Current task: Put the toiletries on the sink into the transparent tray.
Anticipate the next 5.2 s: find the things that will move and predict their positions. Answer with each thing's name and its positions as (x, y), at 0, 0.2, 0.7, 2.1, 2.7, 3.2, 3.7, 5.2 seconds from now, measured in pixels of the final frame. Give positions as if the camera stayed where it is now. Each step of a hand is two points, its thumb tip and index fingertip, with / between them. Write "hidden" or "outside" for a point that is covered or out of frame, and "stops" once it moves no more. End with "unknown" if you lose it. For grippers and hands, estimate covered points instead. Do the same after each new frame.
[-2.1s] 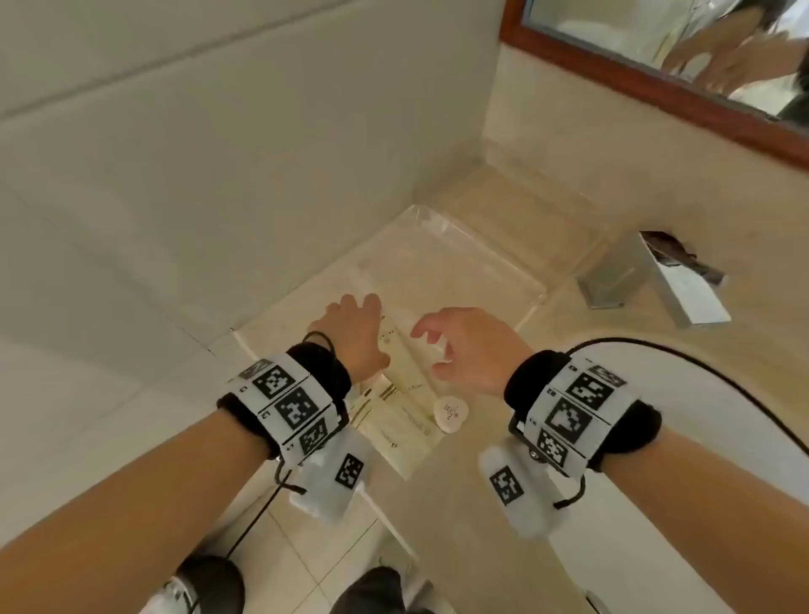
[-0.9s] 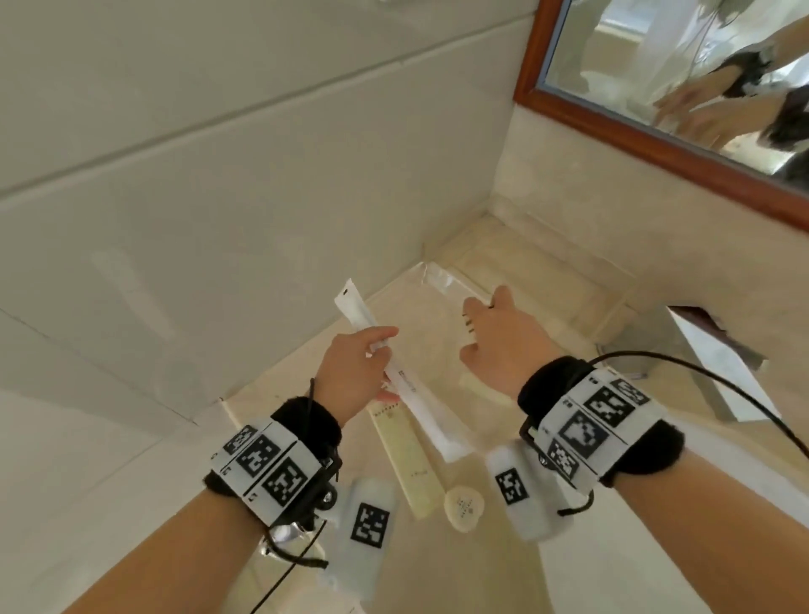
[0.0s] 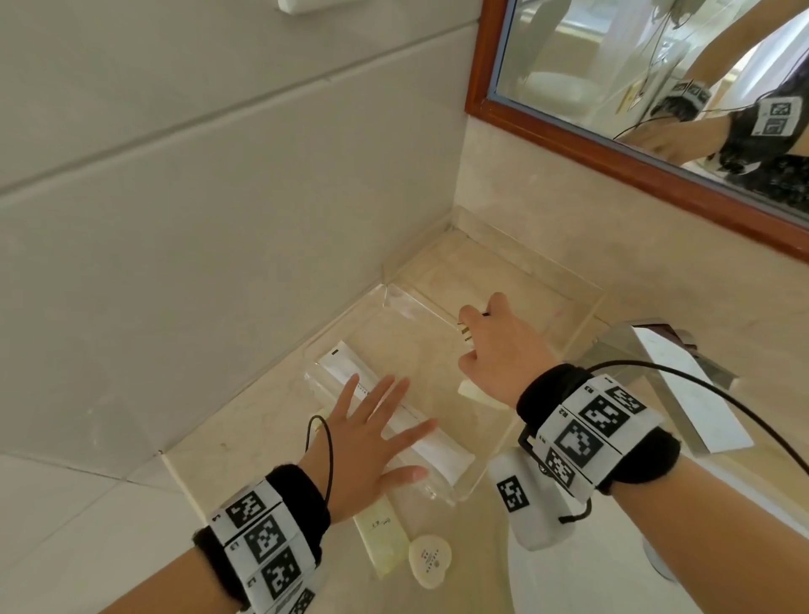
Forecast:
small cream striped sachet: (470, 370) (465, 373) (402, 348) (387, 330) (403, 337) stops
long cream striped packet: (377, 525) (377, 525) (377, 525) (377, 525) (377, 525) (321, 558) (300, 522) (448, 408)
small round wrapped soap: (430, 560) (430, 560) (430, 560) (430, 560) (430, 560) (419, 562) (414, 481) (478, 361)
left hand: (417, 462)/(406, 444) (426, 462)/(411, 454) (398, 432)/(382, 443) (354, 441)/(370, 421) (318, 558)/(380, 517) (320, 555)/(354, 531) (318, 524)/(340, 509) (422, 379)/(408, 357)
right hand: (468, 348)/(464, 324) (463, 354)/(458, 329) (411, 357)/(398, 337) (397, 359)/(364, 327) (415, 499)/(380, 462) (421, 579)/(410, 536) (419, 497)/(398, 474) (485, 375)/(464, 349)

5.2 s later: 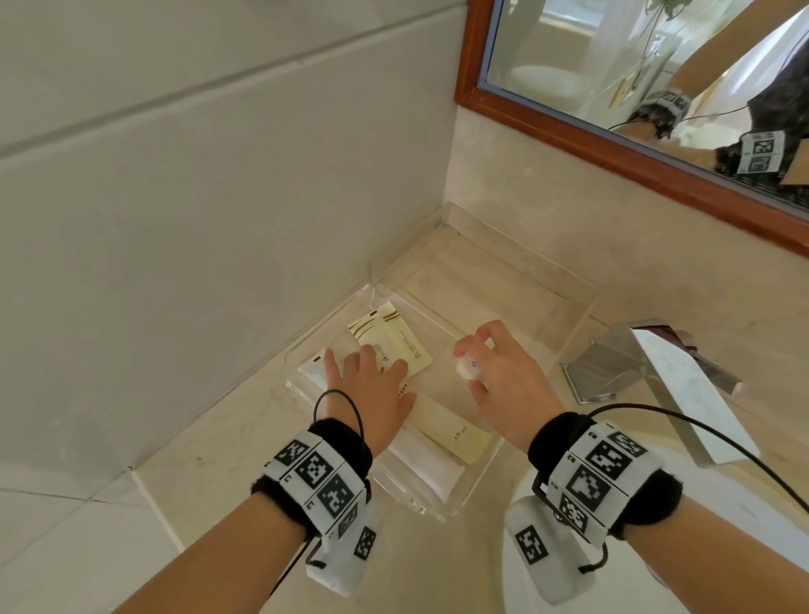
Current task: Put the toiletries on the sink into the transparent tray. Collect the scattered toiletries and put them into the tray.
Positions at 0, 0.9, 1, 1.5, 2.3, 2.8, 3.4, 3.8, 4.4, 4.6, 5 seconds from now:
long cream striped packet: (436, 420) (417, 410) stops
small round wrapped soap: (469, 366) (455, 371) (454, 371) (409, 354) (334, 349) stops
left hand: (410, 385)/(396, 362) (407, 362)/(395, 325) (408, 361)/(398, 322) (351, 358)/(355, 325) (273, 377)/(292, 361) (326, 360)/(346, 338) outside outside outside outside outside
right hand: (477, 381)/(455, 354) (466, 379)/(443, 358) (463, 380)/(439, 358) (420, 361)/(392, 338) (341, 353)/(340, 348) (394, 332)/(382, 321) outside outside outside outside outside

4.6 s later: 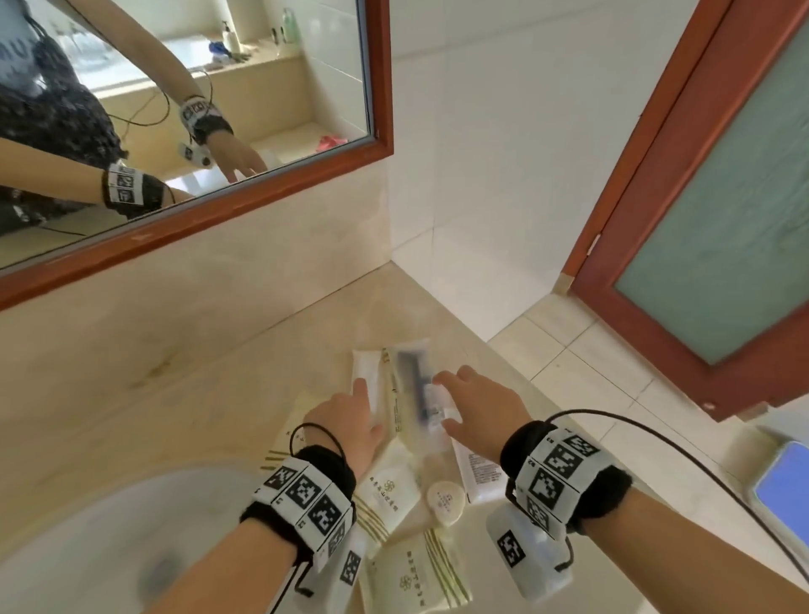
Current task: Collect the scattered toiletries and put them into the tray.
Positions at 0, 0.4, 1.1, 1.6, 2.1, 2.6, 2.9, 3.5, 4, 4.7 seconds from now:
long white toothbrush packet: (368, 377) (363, 373) (328, 358) (246, 389) outside hidden hidden hidden hidden hidden
translucent packet with dark razor: (417, 389) (415, 376) (394, 368) (336, 333) outside outside outside outside outside outside
left hand: (381, 415)/(363, 391) (364, 381)/(352, 338) (332, 351)/(289, 295) (250, 366)/(167, 310) outside unknown
right hand: (441, 411)/(431, 375) (411, 402)/(408, 358) (410, 377)/(395, 342) (347, 335)/(310, 290) outside outside unknown

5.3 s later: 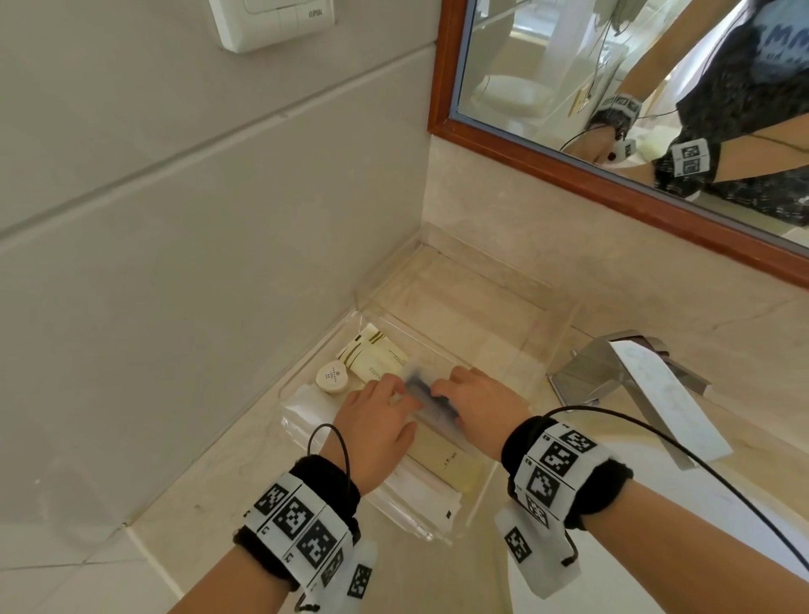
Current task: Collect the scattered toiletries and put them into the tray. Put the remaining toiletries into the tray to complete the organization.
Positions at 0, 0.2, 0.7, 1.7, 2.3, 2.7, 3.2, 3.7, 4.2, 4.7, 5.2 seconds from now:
translucent packet with dark razor: (432, 399) (437, 401) (418, 391) stops
yellowish striped sachet: outside outside outside outside outside outside outside (391, 374) (386, 362) (373, 356) (354, 344)
cream sachet with gold stripes and logo: outside outside outside outside outside outside outside (509, 426) (441, 387) (432, 373) (365, 355)
left hand: (417, 416)/(426, 395) (417, 403)/(427, 385) (580, 394)/(594, 380) outside outside outside outside (386, 384)/(375, 337) (383, 358)/(369, 313) (401, 392)/(405, 354) (304, 385)/(325, 371)
right hand: (454, 404)/(433, 387) (468, 402)/(444, 382) (676, 425)/(642, 381) outside outside outside outside (505, 467)/(522, 436) (443, 418)/(453, 399) (435, 403)/(448, 393) (358, 363)/(375, 339)

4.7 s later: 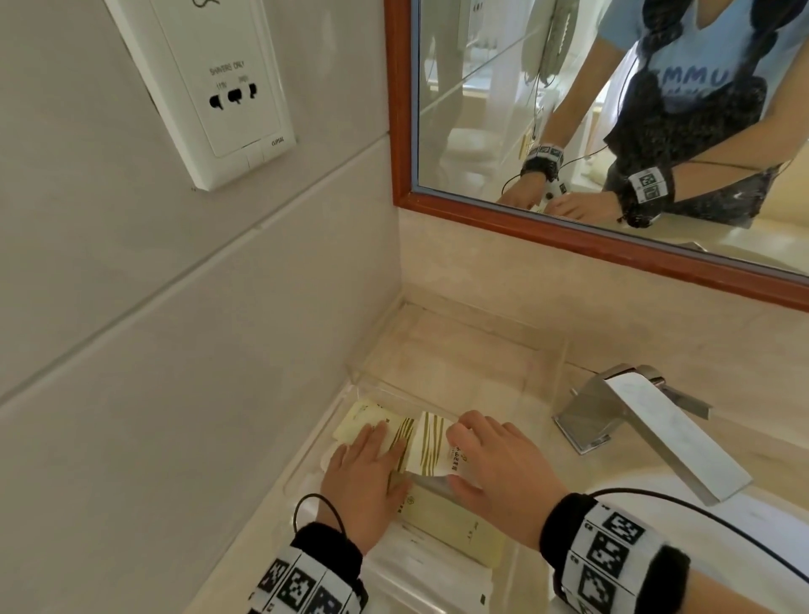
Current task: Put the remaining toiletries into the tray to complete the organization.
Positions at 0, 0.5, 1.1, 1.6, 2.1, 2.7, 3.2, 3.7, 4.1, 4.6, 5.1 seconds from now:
yellowish striped sachet: (375, 430) (371, 462) stops
cream sachet with gold stripes and logo: (439, 446) (371, 434) (384, 429) (392, 431) stops
long cream striped packet: outside outside outside outside outside outside outside outside outside (594, 506) (401, 516)
translucent white printed sachet: outside outside outside outside outside outside outside outside outside (710, 537) (489, 495)
left hand: (410, 466)/(407, 422) (309, 479)/(328, 459) (349, 463)/(370, 445) (683, 493)/(705, 485) outside outside outside outside outside outside/(616, 569) (454, 547)/(416, 502)
right hand: (446, 476)/(458, 461) (361, 443)/(375, 413) (410, 431)/(408, 427) (766, 529)/(743, 483) outside outside outside outside outside (723, 586)/(704, 480) (502, 541)/(476, 456)

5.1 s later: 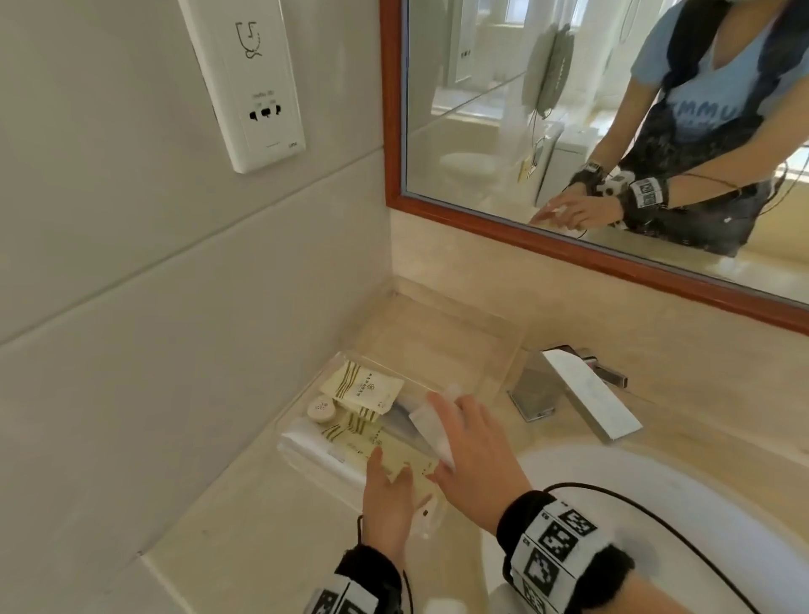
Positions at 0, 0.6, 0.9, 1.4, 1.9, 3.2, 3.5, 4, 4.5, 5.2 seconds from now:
long cream striped packet: (369, 453) (385, 452) (400, 456) stops
translucent white printed sachet: (434, 425) (433, 418) (428, 414) (411, 410) (427, 419) (442, 431) stops
left hand: (406, 471)/(381, 440) (411, 470)/(414, 445) (414, 465)/(413, 440) (396, 497)/(397, 439) (405, 445)/(411, 405) (797, 595)/(806, 566) outside outside outside outside
right hand: (440, 458)/(426, 394) (445, 444)/(429, 387) (435, 438)/(422, 381) (415, 474)/(417, 412) (441, 460)/(435, 433) outside outside outside outside outside

